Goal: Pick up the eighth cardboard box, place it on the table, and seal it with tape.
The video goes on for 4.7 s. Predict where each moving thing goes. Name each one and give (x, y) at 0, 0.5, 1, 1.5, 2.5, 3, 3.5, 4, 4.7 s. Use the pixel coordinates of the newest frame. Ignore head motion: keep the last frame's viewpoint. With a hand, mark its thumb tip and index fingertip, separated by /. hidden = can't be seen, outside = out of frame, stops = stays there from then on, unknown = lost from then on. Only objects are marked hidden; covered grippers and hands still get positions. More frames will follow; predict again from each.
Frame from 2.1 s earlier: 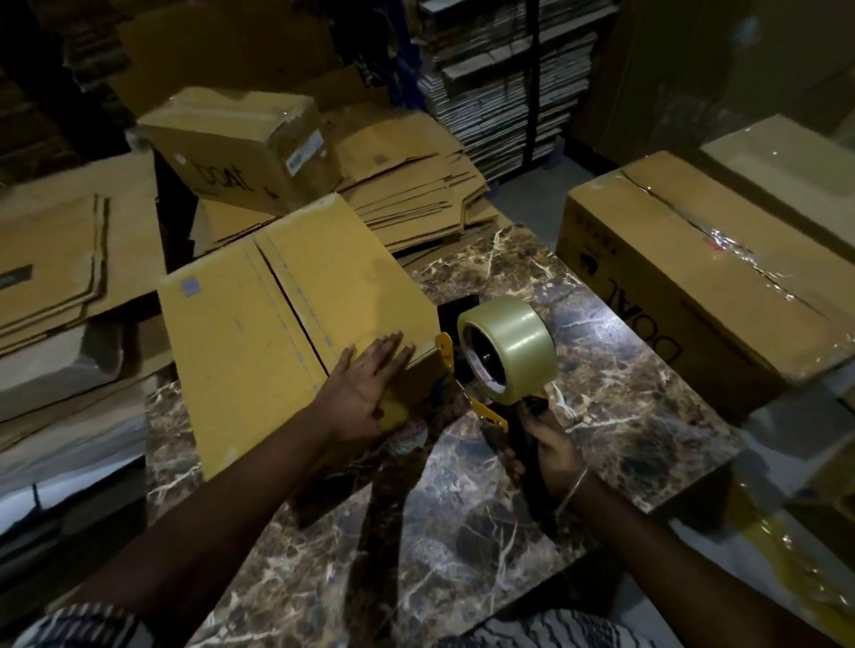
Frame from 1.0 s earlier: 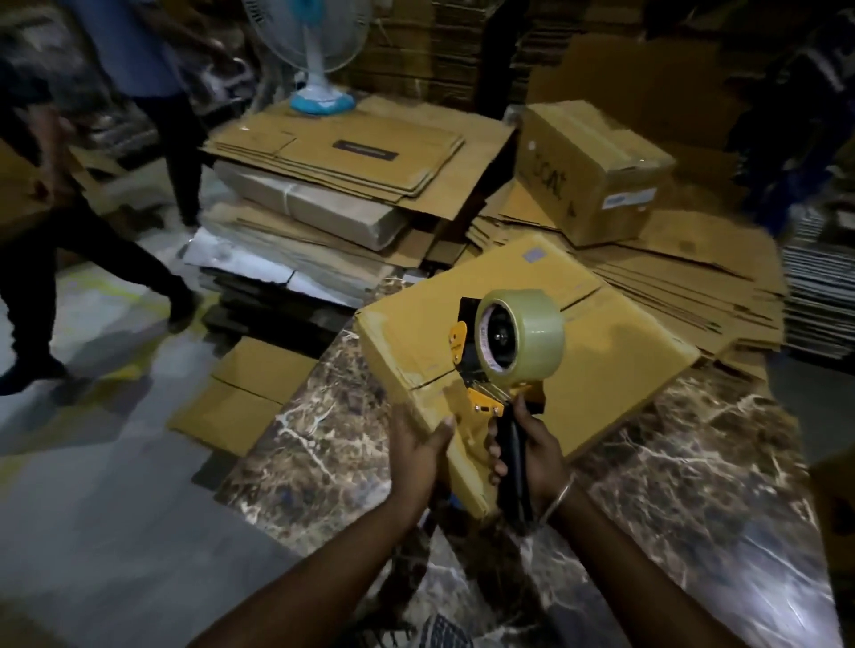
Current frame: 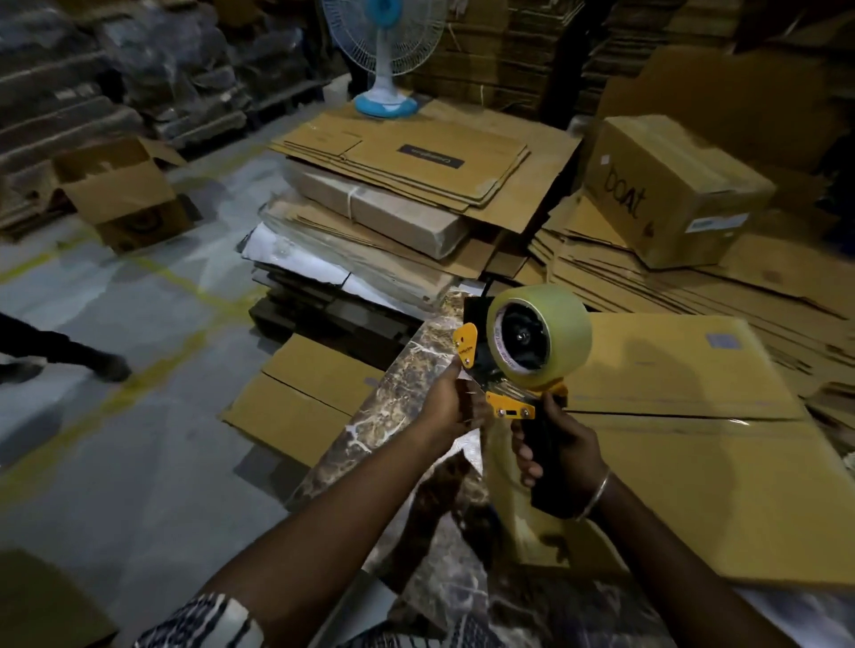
yellow-brown cardboard box: (655, 428) (655, 428) (655, 428) (655, 428) (643, 417) (635, 413) (632, 415) (632, 414) (654, 409)
tape dispenser with clear tape roll: (524, 374) (522, 359) (542, 384) (537, 374) (521, 342) (520, 343) (518, 355) (525, 396) (546, 378)
left hand: (458, 365)/(472, 398) (472, 369)/(474, 382) (479, 362)/(477, 359) (507, 314)/(507, 315) (500, 305)/(501, 314) (506, 293)/(507, 313) (506, 300)/(514, 306) (504, 323)/(508, 300) (524, 353)/(529, 307)
right hand: (541, 400)/(518, 440) (535, 379)/(507, 415) (555, 408)/(521, 439) (537, 393)/(517, 420) (525, 359)/(510, 405) (525, 359)/(512, 406) (525, 374)/(512, 419) (535, 420)/(523, 465) (552, 395)/(539, 445)

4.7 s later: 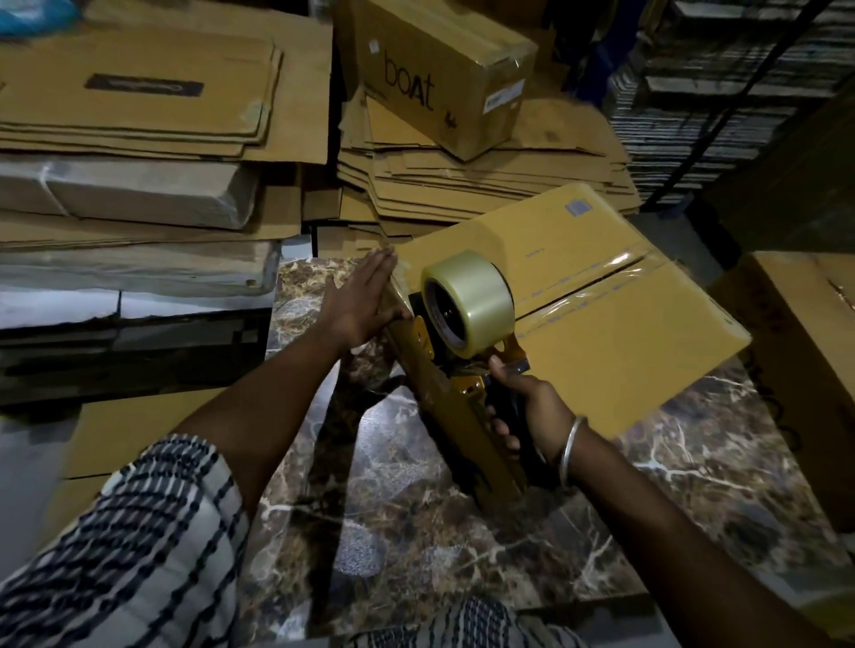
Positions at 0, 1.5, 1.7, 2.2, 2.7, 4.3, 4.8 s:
yellow-brown cardboard box: (561, 314) (575, 283) (575, 283) (573, 288) (572, 282) (600, 289) (602, 279)
tape dispenser with clear tape roll: (468, 341) (516, 351) (523, 372) (545, 406) (551, 396) hidden hidden
left hand: (412, 310)/(391, 255) (454, 328)/(463, 303) (466, 335)/(476, 306) (483, 374)/(495, 353) (480, 353)/(487, 337) (517, 378)/(534, 356) (544, 415)/(557, 405)
right hand: (485, 358)/(494, 414) (538, 378)/(546, 437) (544, 404)/(560, 458) (570, 448)/(586, 497) (572, 434)/(583, 484) unknown

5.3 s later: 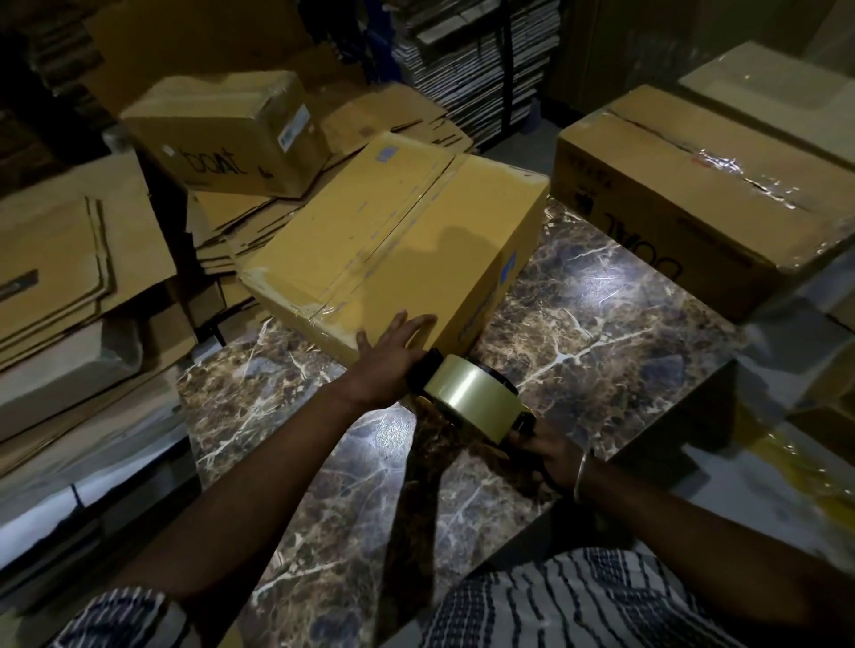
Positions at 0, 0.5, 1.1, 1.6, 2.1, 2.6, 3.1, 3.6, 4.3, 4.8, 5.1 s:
yellow-brown cardboard box: (397, 247) (395, 250) (396, 250) (393, 299) (368, 349) (386, 349) (383, 337) (376, 350) stops
tape dispenser with clear tape roll: (470, 404) (531, 366) (536, 303) (456, 261) (358, 329) (342, 356) (301, 368) (296, 340) (395, 241) (460, 210) (473, 200)
left hand: (423, 375)/(438, 366) (426, 374)/(427, 366) (437, 372)/(439, 290) (387, 424)/(417, 353) (342, 503)/(341, 452) (243, 523)/(255, 499) (210, 432)/(230, 425) (261, 361)/(281, 361) (387, 296)/(397, 289) (408, 254)/(432, 254) (420, 241)/(439, 242)
right hand: (497, 436)/(489, 416) (555, 394)/(550, 408) (564, 332)/(553, 357) (479, 283)/(466, 314) (387, 345)/(395, 398) (369, 372)/(387, 418) (328, 381)/(356, 419) (317, 361)/(349, 391) (420, 252)/(435, 305) (485, 218)/(484, 263) (496, 208)/(502, 258)

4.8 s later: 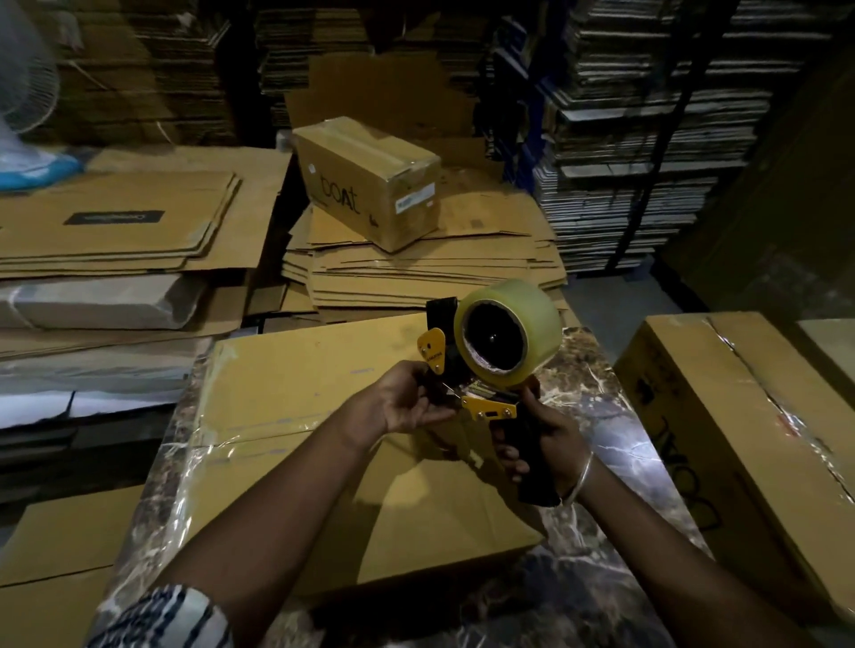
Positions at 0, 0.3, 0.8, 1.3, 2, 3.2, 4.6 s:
yellow-brown cardboard box: (361, 448) (361, 448) (361, 448) (361, 448) (371, 434) (368, 436) (356, 415)
tape dispenser with clear tape roll: (497, 367) (512, 367) (520, 363) (520, 347) (508, 330) (531, 386) (539, 412)
left hand: (434, 374)/(453, 389) (453, 366)/(468, 378) (444, 358)/(459, 361) (460, 302)/(456, 309) (453, 298)/(449, 309) (463, 307)/(460, 304) (462, 338)/(478, 326)
right hand: (517, 387)/(494, 430) (529, 387)/(514, 435) (534, 388)/(516, 434) (529, 367)/(510, 407) (514, 345)/(499, 385) (548, 408)/(534, 458) (558, 437)/(551, 490)

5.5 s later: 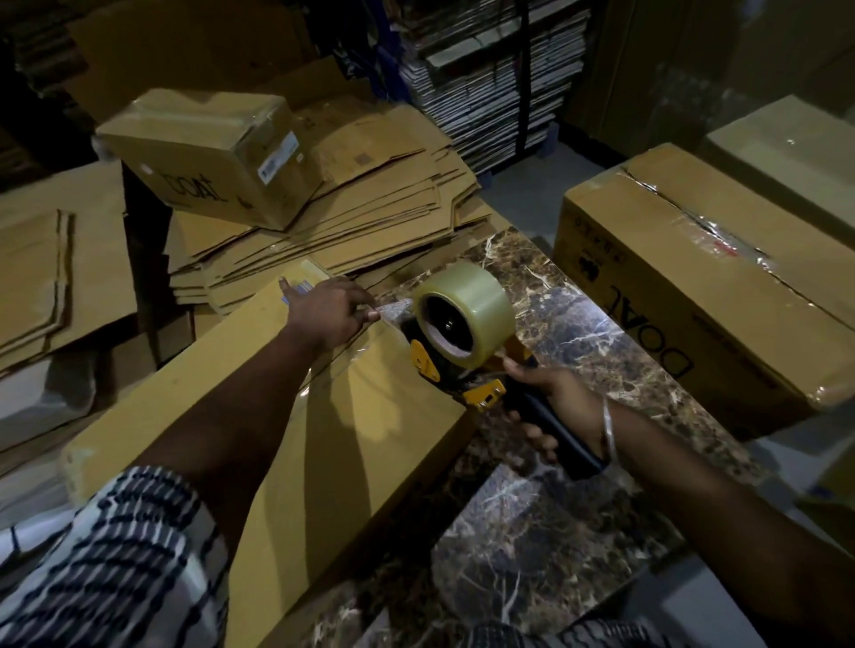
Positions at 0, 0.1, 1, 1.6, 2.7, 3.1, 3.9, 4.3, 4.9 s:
yellow-brown cardboard box: (281, 434) (283, 436) (252, 429) (246, 431) (249, 425) (253, 419) (254, 427) (233, 447) (234, 482)
tape dispenser with clear tape roll: (468, 347) (498, 367) (464, 341) (523, 396) (515, 412) (523, 404) (539, 369) (534, 373) (525, 384)
left hand: (376, 310)/(370, 301) (377, 311)/(370, 301) (407, 328)/(402, 328) (412, 327)/(412, 329) (457, 374)/(464, 365) (457, 371)/(462, 362) (458, 358)/(449, 362) (462, 386)/(474, 341) (455, 418)/(459, 362)
right hand: (499, 361)/(516, 418) (527, 385)/(541, 445) (490, 360)/(505, 407) (550, 439)/(541, 463) (539, 451)/(530, 450) (546, 436)/(525, 430) (553, 408)/(569, 413) (545, 417)/(577, 415) (533, 432)/(573, 415)

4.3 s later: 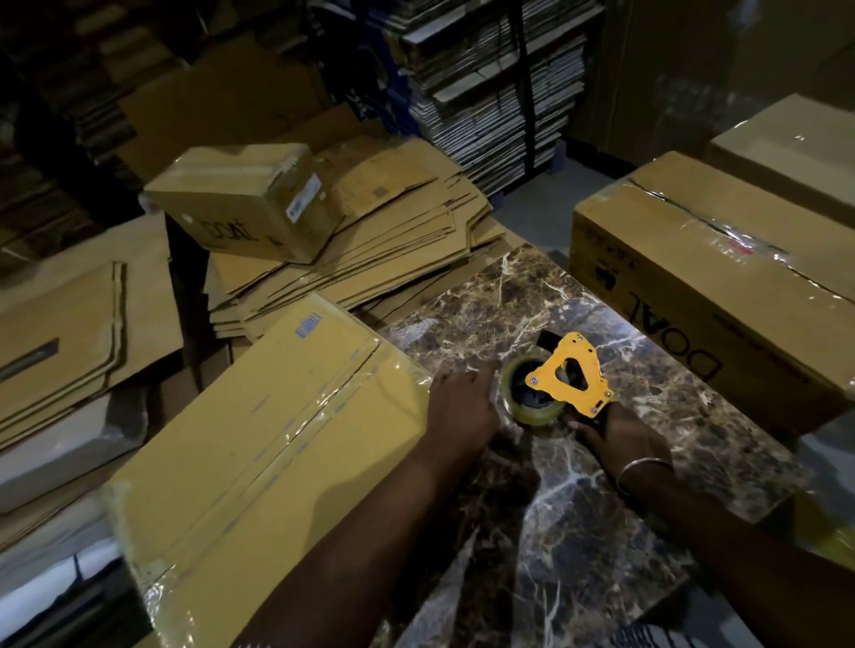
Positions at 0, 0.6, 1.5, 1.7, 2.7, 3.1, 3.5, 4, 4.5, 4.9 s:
yellow-brown cardboard box: (281, 461) (281, 495) (295, 473) (299, 468) (307, 447) (308, 466) (285, 487) (276, 499) (264, 509) (266, 503)
left hand: (488, 395)/(496, 352) (483, 427)/(483, 373) (358, 353)/(345, 336) (354, 342)/(337, 327) (332, 298)/(331, 304) (352, 318)/(339, 318) (310, 368)/(316, 343) (222, 583)/(208, 528) (155, 602)/(123, 576) (122, 610)/(141, 569)
right hand: (572, 425)/(604, 421) (562, 440)/(601, 421) (473, 384)/(447, 396) (464, 396)/(444, 403) (380, 397)/(394, 364) (381, 408)/(378, 351) (357, 420)/(362, 368) (330, 444)/(357, 385) (272, 502)/(293, 445) (232, 529)/(272, 464)

